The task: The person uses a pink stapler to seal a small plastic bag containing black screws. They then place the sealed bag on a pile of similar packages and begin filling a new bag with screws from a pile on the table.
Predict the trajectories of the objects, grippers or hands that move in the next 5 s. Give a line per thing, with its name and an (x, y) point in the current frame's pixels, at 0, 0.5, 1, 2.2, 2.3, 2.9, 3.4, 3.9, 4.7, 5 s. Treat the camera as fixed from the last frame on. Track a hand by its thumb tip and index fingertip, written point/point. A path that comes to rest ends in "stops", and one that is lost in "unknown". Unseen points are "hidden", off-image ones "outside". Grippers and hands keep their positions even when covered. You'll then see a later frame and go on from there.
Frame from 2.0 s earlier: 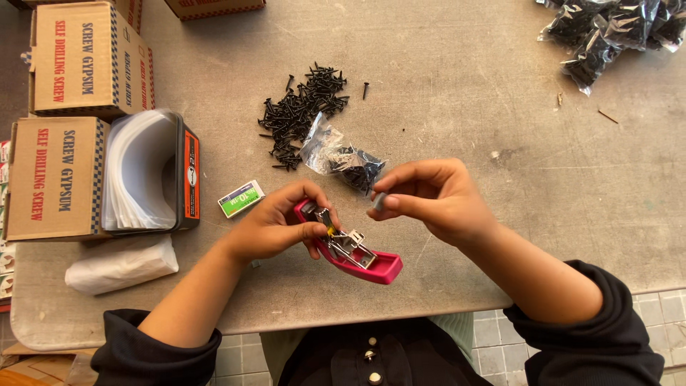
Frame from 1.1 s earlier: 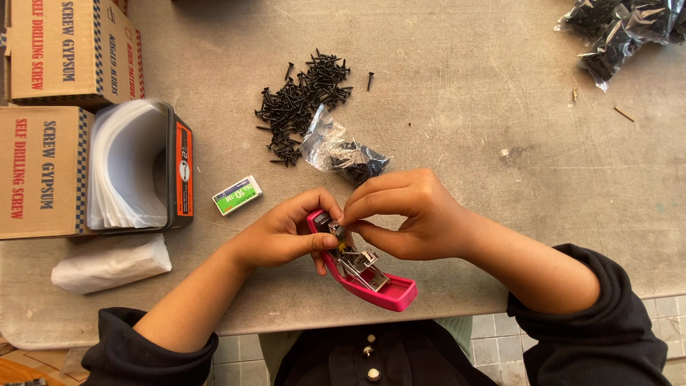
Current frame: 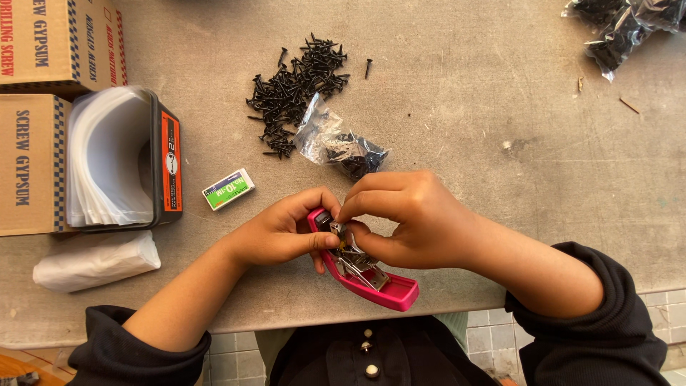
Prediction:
pink stapler: (360, 269) (361, 269) (361, 271) (329, 219) (322, 218) (362, 214) (390, 219) (379, 230) (375, 258) (378, 248)
small strip of staples: (346, 233) hidden hidden (248, 178) stops
left hand: (337, 243)/(342, 226) (340, 243)/(344, 228) (339, 243)/(343, 226) (306, 216)/(301, 191) (307, 215)/(302, 172) (293, 219)/(264, 141) (245, 254)/(241, 249) (229, 211)/(228, 206) (204, 200)/(196, 191) (209, 183)/(219, 198)
right hand: (354, 222)/(341, 228) (348, 228)/(342, 235) (345, 229)/(344, 234) (371, 270)/(341, 186) (363, 274)/(331, 181) (391, 290)/(354, 194) (409, 269)/(384, 177) (380, 269)/(371, 199) (378, 301)/(350, 234) (378, 291)/(356, 229)

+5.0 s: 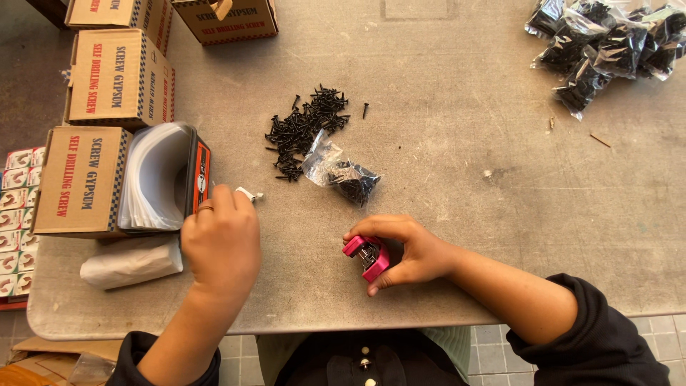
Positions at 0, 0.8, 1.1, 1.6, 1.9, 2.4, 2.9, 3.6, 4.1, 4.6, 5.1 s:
pink stapler: (367, 257) (390, 232) (388, 206) (390, 208) (389, 212) (391, 219) (379, 226) (368, 213) (380, 215) (430, 168) (447, 156)
small plastic bag of black screws: (342, 173) (342, 173) (342, 173) (342, 173) (342, 173) (342, 173) (342, 173) (342, 173) (342, 173) (349, 175) (367, 181)
green and white staple box: (243, 194) (235, 206) stops
left hand: (229, 201)/(236, 213) (339, 172)/(327, 150) (376, 222)/(377, 178) (370, 218)/(371, 195) (367, 221)/(365, 198) (368, 227)/(367, 206) (372, 232)/(371, 217) (370, 228)/(369, 214) (351, 210)/(350, 193) (316, 166)/(308, 165) (352, 170)/(352, 170)
right hand: (366, 296)/(348, 241) (376, 266)/(374, 209) (388, 227)/(382, 179) (379, 213)/(389, 203) (381, 217)/(388, 207) (387, 223)/(379, 209) (380, 227)/(382, 231) (377, 219)/(382, 226) (401, 275)/(373, 173) (435, 193)/(431, 138) (373, 182)/(368, 155)

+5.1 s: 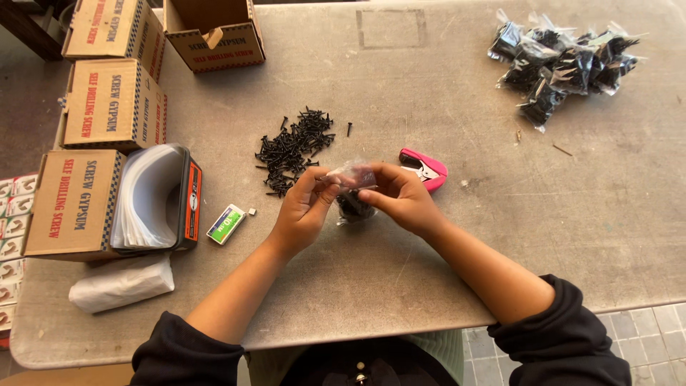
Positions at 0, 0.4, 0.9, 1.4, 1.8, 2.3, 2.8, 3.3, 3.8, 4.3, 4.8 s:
pink stapler: (424, 169) (424, 169) (424, 169) (424, 169) (424, 169) (424, 169) (424, 169) (424, 169) (408, 174) (412, 174) (401, 174)
small plastic bag of black screws: (352, 195) (346, 203) (345, 210) (344, 207) (345, 209) (343, 210) (344, 215) (348, 219) (347, 215) stops
left hand: (337, 184)/(337, 184) (346, 189)/(343, 181) (326, 191)/(336, 202) (333, 195)/(335, 184) (328, 194)/(333, 195) (332, 193)/(338, 181) (329, 208)/(337, 206) (342, 208)/(345, 198) (338, 202)/(338, 202) stops
right hand: (357, 195)/(351, 171) (361, 186)/(363, 179) (371, 194)/(366, 199) (361, 196)/(367, 169) (362, 199)/(363, 203) (362, 194)/(358, 191) (364, 212)/(358, 211) (364, 204)/(358, 206) (390, 194)/(399, 184) (417, 201)/(415, 176) (401, 198)/(404, 149)

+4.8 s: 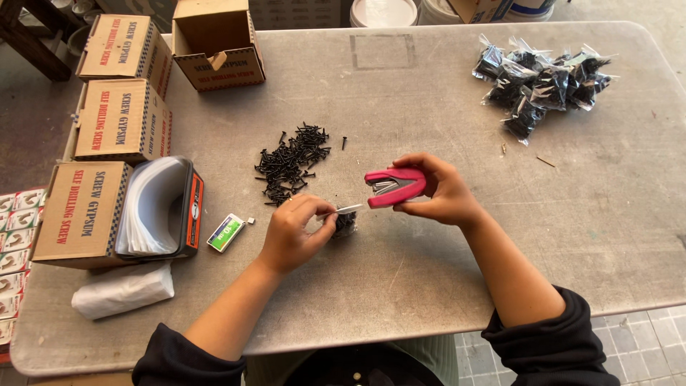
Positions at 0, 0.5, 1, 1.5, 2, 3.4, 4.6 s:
pink stapler: (396, 187) (370, 213) (369, 213) (368, 218) (370, 222) (385, 202) hidden
small plastic bag of black screws: (343, 222) (338, 225) (344, 225) (351, 227) (343, 229) (346, 220) (406, 207)
left hand: (334, 213)/(336, 215) (341, 218)/(341, 221) (340, 214)/(341, 219) (346, 219)/(345, 222) (365, 254)/(346, 194) (356, 225)/(346, 203) (404, 224)/(379, 198)
right hand: (396, 209)/(398, 162) (379, 235)/(374, 190) (366, 233)/(375, 172) (364, 242)/(367, 184) (362, 250)/(364, 196) (380, 213)/(398, 161) (423, 210)/(428, 198)

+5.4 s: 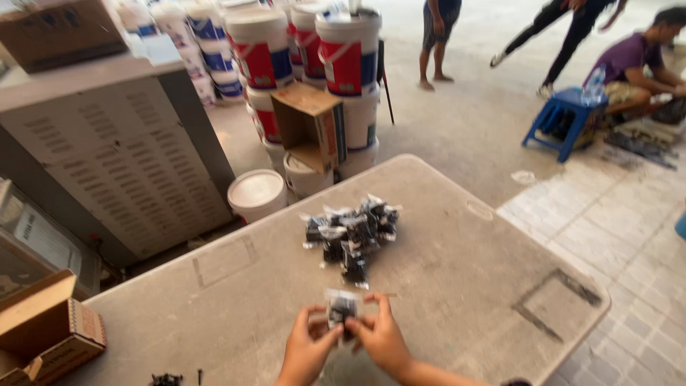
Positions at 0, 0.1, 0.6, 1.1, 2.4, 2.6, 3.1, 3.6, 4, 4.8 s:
small plastic bag of black screws: (342, 309) (352, 277) (395, 224) hidden hidden hidden hidden hidden hidden hidden
left hand: (341, 329)/(326, 313) (352, 296)/(344, 278) (399, 263)/(401, 229) (380, 274)/(383, 236) outside outside outside outside outside outside
right hand: (350, 322)/(364, 305) (358, 291)/(370, 275) (397, 249)/(399, 223) (380, 256)/(389, 227) outside outside outside outside (241, 370)/(245, 371) outside

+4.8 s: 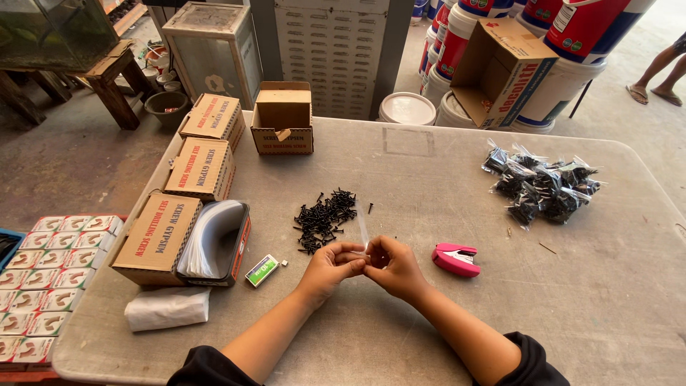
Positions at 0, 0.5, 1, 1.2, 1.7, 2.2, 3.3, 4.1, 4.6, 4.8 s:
empty clear plastic bag: (363, 236) (344, 222) (330, 235) (342, 238) (355, 252) (347, 254) (352, 245) (351, 251) (351, 257) (348, 250)
left hand: (366, 262)/(363, 247) (360, 251)/(355, 247) (355, 251)/(347, 244) (351, 256)/(340, 250) (351, 247)/(352, 250) (330, 246)/(339, 250) (346, 248)/(352, 255) (325, 236)/(328, 241) (332, 243)/(336, 253) (321, 241)/(328, 252)
right hand: (359, 266)/(368, 256) (349, 267)/(356, 247) (345, 273)/(357, 257) (348, 271)/(352, 266) (366, 255)/(369, 242) (393, 225)/(389, 225) (359, 258)/(360, 253) (362, 265)/(364, 241) (362, 269)/(366, 259) (362, 266)/(365, 237)

